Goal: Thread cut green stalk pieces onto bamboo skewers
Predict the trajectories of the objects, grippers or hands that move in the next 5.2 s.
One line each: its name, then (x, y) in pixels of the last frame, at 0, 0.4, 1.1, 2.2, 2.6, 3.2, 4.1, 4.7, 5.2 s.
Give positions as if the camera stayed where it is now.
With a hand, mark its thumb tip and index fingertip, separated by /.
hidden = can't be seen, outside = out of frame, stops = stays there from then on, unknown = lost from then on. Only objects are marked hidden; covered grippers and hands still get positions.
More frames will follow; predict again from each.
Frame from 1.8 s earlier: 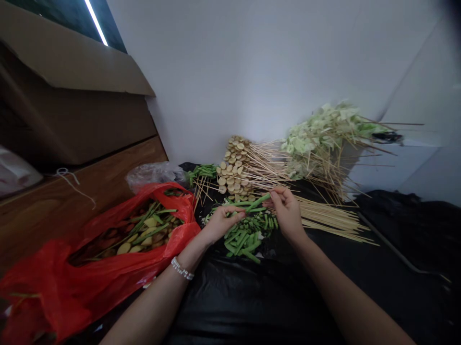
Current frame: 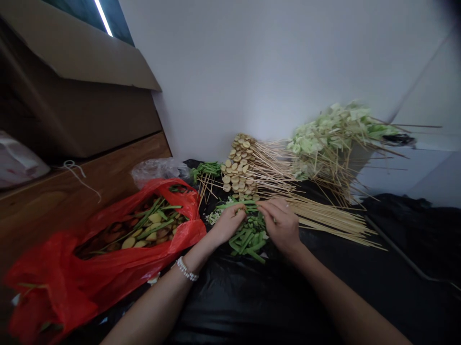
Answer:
green bean pod: (251, 203) (273, 202) (254, 214) (251, 215) (248, 205) (248, 204) (229, 205) (237, 224) hidden
left hand: (244, 213)/(245, 219) (234, 217)/(233, 220) (252, 219)/(253, 219) (252, 216)/(250, 225) (248, 207)/(250, 214) (241, 201)/(243, 201) (245, 204)/(241, 204) (246, 207)/(248, 223) (237, 211)/(239, 211)
right hand: (262, 208)/(255, 205) (289, 188)/(285, 189) (259, 209)/(253, 199) (256, 218)/(253, 222) (256, 212)/(249, 209) (257, 207)/(252, 201) (258, 208)/(256, 211) (272, 196)/(270, 203) (264, 202)/(261, 209)

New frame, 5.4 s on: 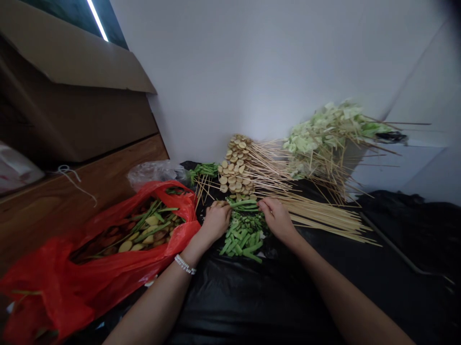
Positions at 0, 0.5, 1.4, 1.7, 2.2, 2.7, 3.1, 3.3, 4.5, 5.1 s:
long green bean pod: (243, 202) (243, 202) (247, 205) (249, 209) (251, 211) (261, 216) (272, 220) (273, 220) (269, 203) (282, 198)
left hand: (231, 211)/(235, 211) (225, 208)/(230, 205) (240, 206)/(240, 203) (243, 213)/(245, 213) (245, 210)/(243, 220) (247, 211)/(248, 217) (241, 220)/(242, 225) (242, 216)/(241, 224) (247, 206)/(248, 216) (221, 194)/(218, 204)
right hand: (260, 203)/(257, 209) (259, 205)/(255, 207) (256, 208)/(253, 197) (256, 211)/(253, 208) (252, 213)/(249, 211) (250, 214)/(249, 213) (253, 219)/(251, 223) (254, 218)/(248, 220) (266, 196)/(264, 196) (286, 184)/(287, 189)

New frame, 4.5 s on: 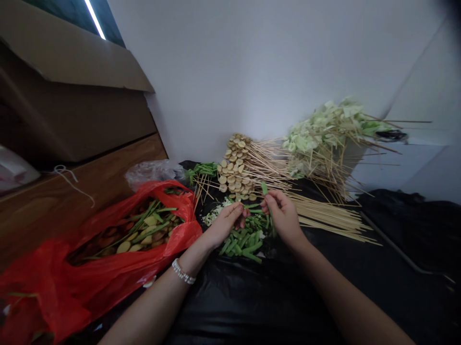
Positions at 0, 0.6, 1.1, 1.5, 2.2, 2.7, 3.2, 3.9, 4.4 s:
long green bean pod: (268, 202) (281, 197) (272, 199) (258, 201) (269, 208) (247, 207) (260, 200) (278, 199) (276, 200)
left hand: (246, 206)/(247, 215) (220, 194)/(217, 204) (254, 221)/(254, 226) (245, 211)/(245, 219) (239, 217)/(238, 223) (236, 204)/(235, 213) (237, 205)/(235, 215) (221, 198)/(220, 206) (232, 208)/(235, 208)
right hand: (265, 195)/(263, 196) (286, 183)/(286, 188) (279, 186)/(280, 189) (263, 201)/(262, 186) (252, 213)/(249, 214) (250, 212)/(247, 208) (260, 198)/(259, 202) (284, 186)/(285, 190) (277, 187)/(278, 191)

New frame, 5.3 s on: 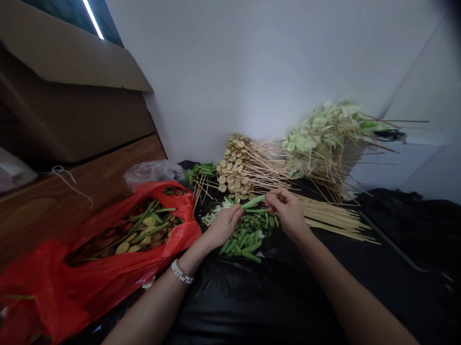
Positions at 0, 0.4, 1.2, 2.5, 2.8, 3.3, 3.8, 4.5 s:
long green bean pod: (254, 201) (248, 197) (246, 211) (247, 204) hidden hidden hidden hidden
left hand: (244, 210)/(240, 221) (231, 197)/(231, 208) (247, 216)/(245, 223) (223, 192)/(227, 200) (231, 196)/(231, 203) (229, 198)/(226, 203) (235, 203)/(236, 206) (241, 218)/(246, 219)
right hand: (265, 195)/(269, 195) (261, 197)/(266, 201) (249, 219)/(247, 217) (249, 208)/(245, 211) (258, 202)/(252, 202) (257, 210)/(258, 212) (260, 204)/(257, 202) (250, 216)/(250, 218)

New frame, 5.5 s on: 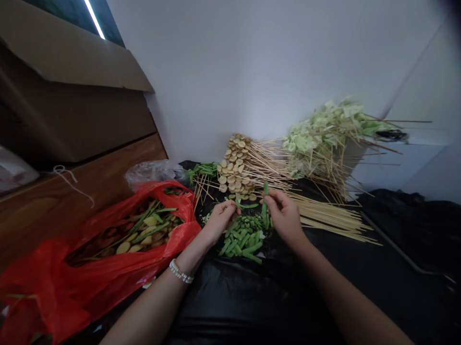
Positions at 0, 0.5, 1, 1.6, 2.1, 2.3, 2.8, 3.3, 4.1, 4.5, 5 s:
green bean pod: (265, 206) (262, 199) (246, 207) (242, 212) (271, 203) (258, 214) (252, 210) (250, 201) (222, 214) hidden hidden
short curved green bean pod: (248, 206) (248, 206) (248, 206) (248, 206) (248, 206) (248, 206) (248, 206) (248, 206) (248, 206) (243, 203) (243, 198)
left hand: (238, 205)/(240, 212) (250, 214)/(251, 217) (244, 211)/(248, 212) (240, 216)/(239, 223) (237, 210)/(236, 217) (241, 210)/(239, 212) (252, 218)/(250, 225) (227, 193)/(225, 202) (226, 197)/(226, 199) (229, 198)/(225, 203) (236, 201)/(235, 200)
right hand: (265, 197)/(262, 197) (269, 192)/(269, 192) (251, 211)/(247, 206) (248, 216)/(245, 214) (271, 196)/(266, 192) (266, 194)/(264, 194) (255, 202)/(257, 205) (260, 200)/(263, 201) (261, 206)/(258, 210) (246, 207)/(244, 208) (251, 204)/(248, 205)

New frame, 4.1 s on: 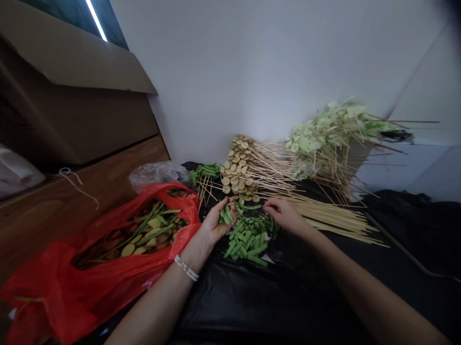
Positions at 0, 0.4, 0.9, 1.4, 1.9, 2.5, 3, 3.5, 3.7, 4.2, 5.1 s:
short curved green bean pod: (251, 207) (247, 204) (248, 200) (250, 206) (246, 211) (243, 214) (246, 208) (270, 201) (263, 204) (248, 208) (249, 206)
left hand: (229, 198)/(230, 200) (234, 199)/(229, 204) (240, 203)/(239, 201) (246, 207)/(245, 209) (239, 214)/(239, 212) (235, 217)/(233, 217) (239, 210)/(238, 212) unknown
right hand: (265, 207)/(262, 211) (249, 208)/(248, 209) (255, 205)/(253, 206) (251, 210)/(247, 210) (248, 214)/(244, 212) (248, 219)/(240, 215) (247, 210)/(244, 207) (276, 188)/(274, 189) (269, 192)/(266, 192) (253, 209)/(245, 200) (251, 208)/(247, 209)

